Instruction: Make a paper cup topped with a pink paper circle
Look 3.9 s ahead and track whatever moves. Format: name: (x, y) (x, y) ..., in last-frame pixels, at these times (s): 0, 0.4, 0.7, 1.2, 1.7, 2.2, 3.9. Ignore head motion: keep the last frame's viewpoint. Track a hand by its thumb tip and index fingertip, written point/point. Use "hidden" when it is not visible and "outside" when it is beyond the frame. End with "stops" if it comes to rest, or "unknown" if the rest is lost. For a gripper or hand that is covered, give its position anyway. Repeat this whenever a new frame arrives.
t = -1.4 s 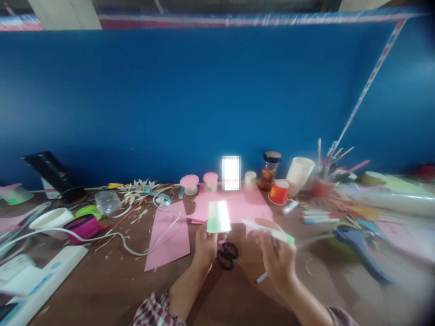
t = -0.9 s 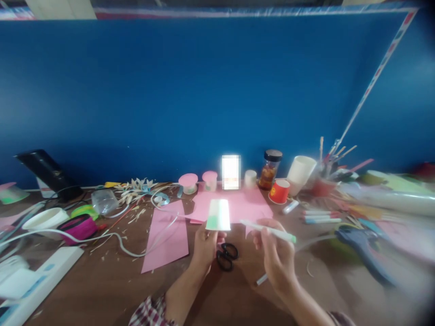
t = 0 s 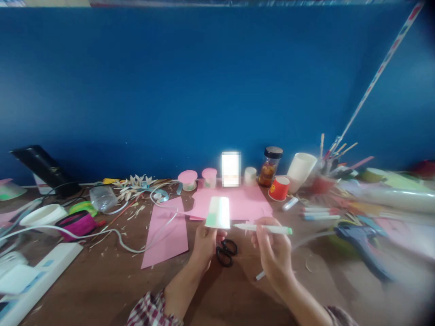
white marker with green end: (264, 228) (259, 230) (255, 234) (255, 237) stops
right hand: (258, 225)/(255, 229) (253, 228)/(249, 229) (249, 233)/(245, 233) (249, 237)/(244, 237) (247, 237)/(244, 239) (247, 237)/(242, 238) (249, 233)/(246, 237)

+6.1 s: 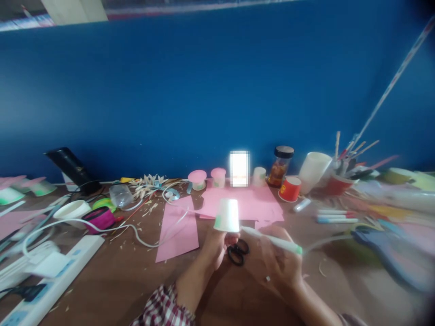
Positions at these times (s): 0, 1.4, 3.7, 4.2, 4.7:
white and green paper cup: (227, 216) (229, 217) (193, 209) (194, 198) (193, 204)
white marker with green end: (272, 240) (274, 238) (259, 222) (256, 213) (254, 214)
left hand: (235, 223)/(233, 227) (236, 225)/(235, 226) (206, 220)/(202, 221) (199, 204)/(194, 199) (192, 207)/(190, 200)
right hand: (263, 236)/(260, 236) (266, 235)/(261, 235) (261, 232)/(255, 212) (259, 233)/(250, 234) (260, 226)/(257, 215)

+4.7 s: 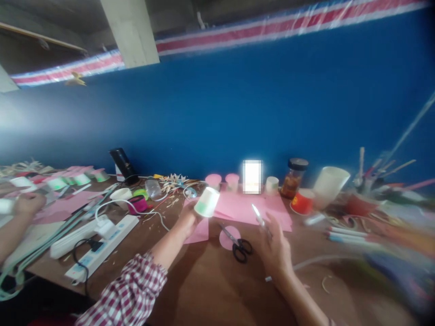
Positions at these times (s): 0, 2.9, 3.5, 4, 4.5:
white and green paper cup: (207, 202) (197, 229) (189, 225) (191, 226) (202, 228)
white marker with green end: (260, 218) hidden (284, 220) stops
pink paper offcut: hidden (220, 212) (222, 211) (261, 224) (267, 238)
left hand: (206, 204)/(205, 198) (201, 235)/(200, 227) (195, 227)/(193, 222) (196, 227)/(195, 223) (202, 234)/(200, 223)
right hand: (264, 229)/(263, 220) (263, 215)/(265, 209) (230, 213)/(228, 209) (258, 214)/(257, 212) (243, 248)/(247, 247)

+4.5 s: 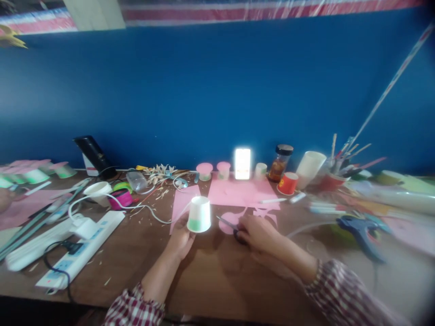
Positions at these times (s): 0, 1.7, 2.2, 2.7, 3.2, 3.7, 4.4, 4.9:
white and green paper cup: (199, 215) (195, 212) (190, 213) (182, 208) (219, 223) (224, 222) (222, 225) (223, 220)
black-handled scissors: (235, 229) (232, 203) (226, 208) (228, 229) (246, 303) (252, 319) outside (266, 304)
pink paper circle: (228, 223) (228, 223) (228, 223) (230, 227) (246, 272) (250, 284) (254, 295) (253, 295)
left hand: (200, 220)/(197, 210) (188, 212)/(186, 207) (185, 212)/(182, 197) (176, 208)/(174, 195) (207, 216)/(206, 214) (212, 219)/(214, 216) (225, 240)/(210, 217) (219, 232)/(215, 207)
right hand: (240, 229)/(242, 227) (236, 209)/(230, 205) (231, 215)/(227, 210) (241, 232)/(229, 225) (262, 299)/(247, 292) (264, 313)/(252, 304) (271, 317)/(257, 312) (281, 314)/(264, 304)

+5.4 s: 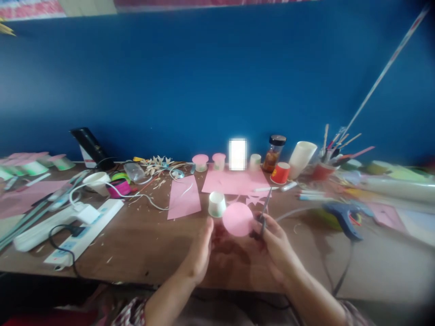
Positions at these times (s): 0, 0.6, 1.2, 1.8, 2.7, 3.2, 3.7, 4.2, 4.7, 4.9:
black-handled scissors: (264, 217) (256, 214) (258, 232) (254, 229) stops
pink paper circle: (238, 219) (234, 220) (227, 200) (233, 205) (238, 210) stops
right hand: (252, 220)/(255, 214) (247, 221)/(250, 216) (251, 252)/(244, 246) (246, 253)/(241, 244) (248, 250)/(241, 242) stops

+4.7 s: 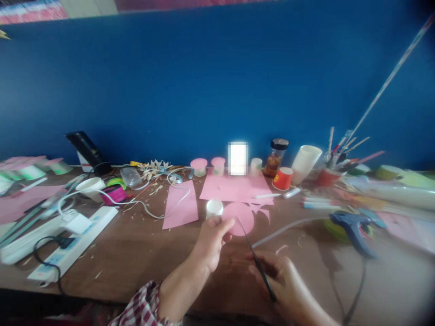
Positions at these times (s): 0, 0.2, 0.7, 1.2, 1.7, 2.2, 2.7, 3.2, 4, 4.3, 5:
black-handled scissors: (255, 257) (255, 257) (260, 238) (248, 208) (254, 202) (259, 200) stops
pink paper circle: (238, 219) (239, 219) (217, 204) (196, 194) (216, 205) (252, 235) (238, 200) (241, 202) (237, 201) (237, 200) (238, 208)
left hand: (237, 218)/(233, 227) (238, 218)/(233, 226) (215, 204)/(214, 208) (195, 197)/(191, 200) (214, 209)/(211, 213) (250, 237)/(250, 236) (235, 203)/(236, 203) (244, 212)/(243, 213) (244, 213)/(242, 217) (240, 212)/(241, 217) (216, 220)/(203, 203)
right hand: (247, 266)/(242, 259) (247, 267)/(242, 259) (263, 252)/(266, 246) (252, 213)/(255, 212) (258, 208)/(259, 204) (254, 209)/(253, 207) (248, 205)/(250, 211) (247, 208)/(246, 214) (245, 206)/(246, 213) (243, 210)/(241, 214) (241, 216)/(247, 222)

